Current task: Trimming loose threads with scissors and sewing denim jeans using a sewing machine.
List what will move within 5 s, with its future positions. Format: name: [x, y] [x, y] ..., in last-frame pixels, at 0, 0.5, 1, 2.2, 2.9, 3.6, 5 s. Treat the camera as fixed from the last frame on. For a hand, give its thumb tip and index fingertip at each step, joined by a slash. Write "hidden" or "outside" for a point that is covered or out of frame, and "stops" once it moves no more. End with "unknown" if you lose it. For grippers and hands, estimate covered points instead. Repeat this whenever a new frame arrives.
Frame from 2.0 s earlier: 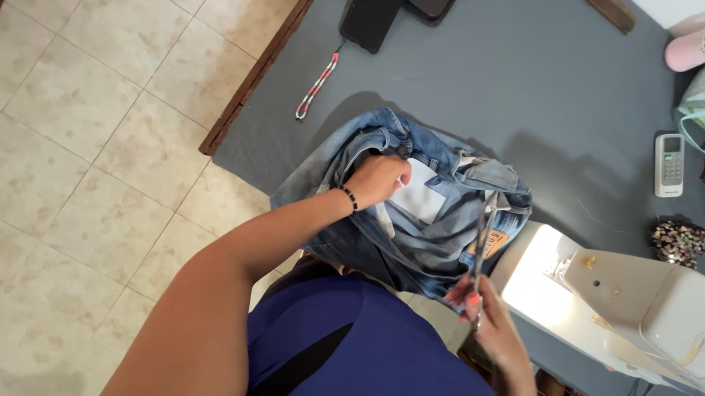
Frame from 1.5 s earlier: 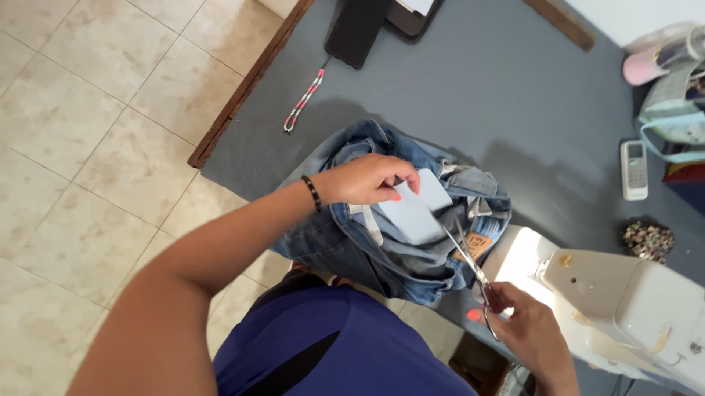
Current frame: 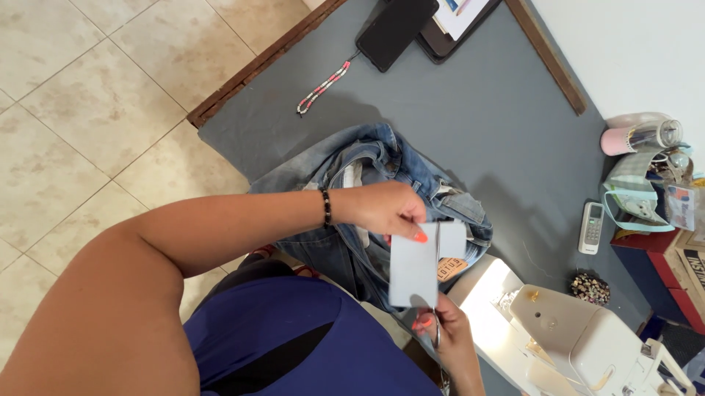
metal scissors: [437, 317] [411, 279] [404, 221] [408, 208] [412, 208] [411, 209] [418, 216]
pale blue rectangular fabric patch: [415, 264] [391, 271] [381, 183] [393, 212] [398, 213] [389, 208] [394, 215]
small pale fabric scrap: [453, 239] [421, 248] hidden [453, 271] stops
left hand: [422, 240]/[410, 244] [400, 246]/[381, 246] [356, 182]/[357, 174] [385, 205]/[380, 197] [394, 240]/[401, 230] [372, 208]/[371, 198] [377, 213]/[389, 198]
right hand: [423, 315]/[419, 323] [400, 302]/[400, 312] [396, 234]/[408, 231] [405, 235]/[412, 228] [402, 231]/[416, 228] [402, 232]/[415, 230] [413, 243]/[418, 245]

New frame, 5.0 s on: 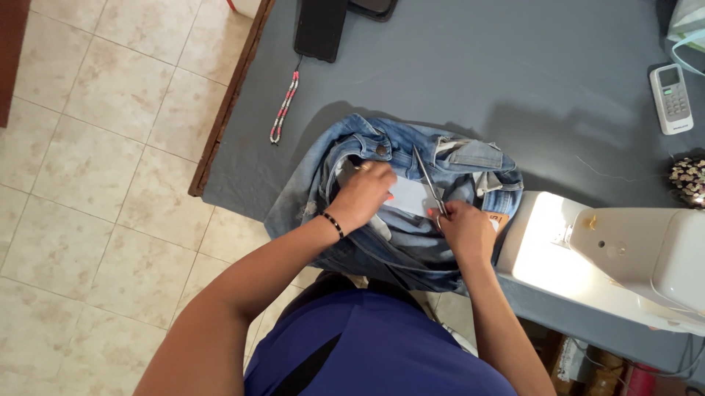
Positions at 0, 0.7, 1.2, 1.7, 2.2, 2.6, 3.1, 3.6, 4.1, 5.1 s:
metal scissors: [430, 187] [511, 258] [472, 258] [515, 140] [513, 127] stops
pale blue rectangular fabric patch: [405, 196] [411, 161] [411, 201] [416, 201] [407, 194] stops
small pale fabric scrap: [484, 231] [484, 231] [484, 231] [484, 231] [484, 231] [556, 170] [667, 76] outside hidden hidden
left hand: [390, 200]/[395, 181] [379, 156]/[378, 151] [392, 192]/[386, 186] [399, 201]/[407, 189] [408, 216]/[425, 205] [407, 217]/[426, 205] [397, 217]/[424, 208] [413, 233]/[431, 208] [389, 222]/[424, 209] [392, 224]/[429, 207]
right hand: [434, 217]/[443, 215] [496, 272]/[470, 271] [456, 278]/[445, 275] [499, 178]/[517, 164] [515, 189]/[509, 172] [482, 226]/[488, 197] outside outside outside [600, 63]/[616, 58]

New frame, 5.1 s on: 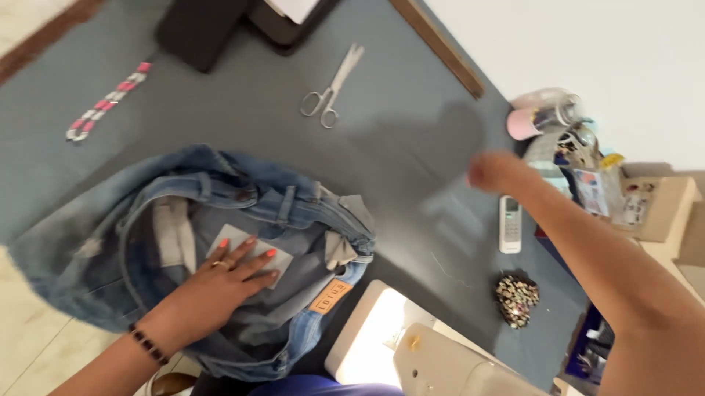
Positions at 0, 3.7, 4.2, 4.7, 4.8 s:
white remote control: [510, 223] hidden hidden hidden outside

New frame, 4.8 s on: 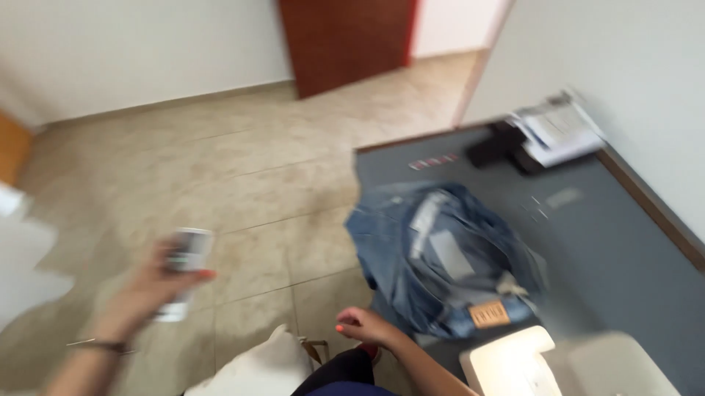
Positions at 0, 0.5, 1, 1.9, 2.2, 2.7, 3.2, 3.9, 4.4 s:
blue denim jeans: [443, 260] [443, 260] [443, 260] [443, 260] [429, 239] [430, 228] [421, 253] [410, 284] [340, 192]
white remote control: [183, 273] [494, 184] [500, 185] [499, 179] stops
left hand: [207, 273]/[188, 240] [484, 196]/[507, 171] [498, 199]/[512, 176] [438, 290]/[453, 274] [452, 271]/[446, 271] [445, 255]/[449, 254] [433, 239]/[443, 185] [415, 226]/[414, 222] [404, 126]/[414, 117]
right hand: [338, 328]/[338, 320] [448, 380]/[442, 368] outside [488, 264]/[530, 230] [508, 231]/[522, 220] [496, 238]/[505, 213] [488, 238]/[491, 208] [442, 292]/[460, 270] [450, 277]/[435, 282]

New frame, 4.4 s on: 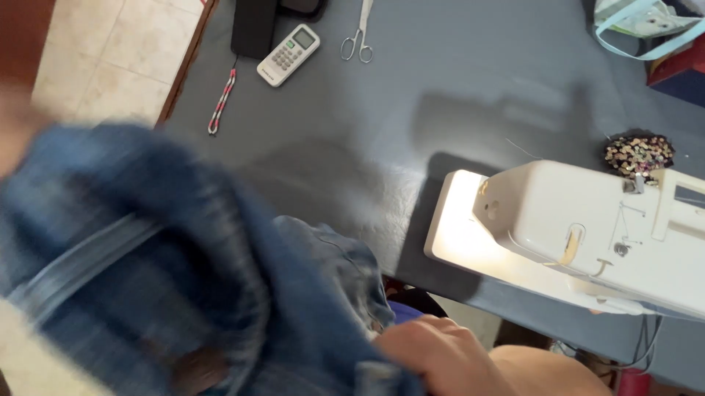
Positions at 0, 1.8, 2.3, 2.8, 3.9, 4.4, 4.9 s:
blue denim jeans: [176, 270] [314, 172] stops

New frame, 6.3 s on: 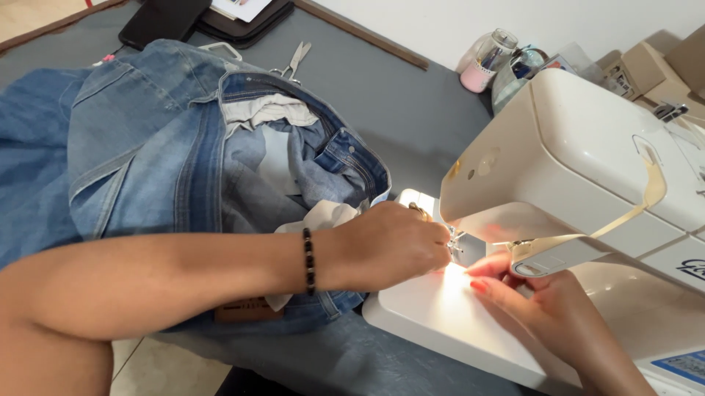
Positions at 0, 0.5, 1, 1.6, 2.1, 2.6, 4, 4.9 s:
left hand: [416, 248]/[409, 265] [435, 259]/[425, 271] [443, 304]/[441, 276] [442, 274]/[446, 247] [439, 275]/[448, 267] [436, 263]/[442, 242] [439, 242]/[439, 235] [437, 246]/[448, 232]
right hand: [479, 282]/[465, 285] [472, 258]/[476, 277] [459, 263]/[477, 285] [466, 257]/[470, 263] [457, 238]/[470, 257] [466, 246]/[486, 266] [463, 266]/[474, 254] [458, 233]/[470, 253]

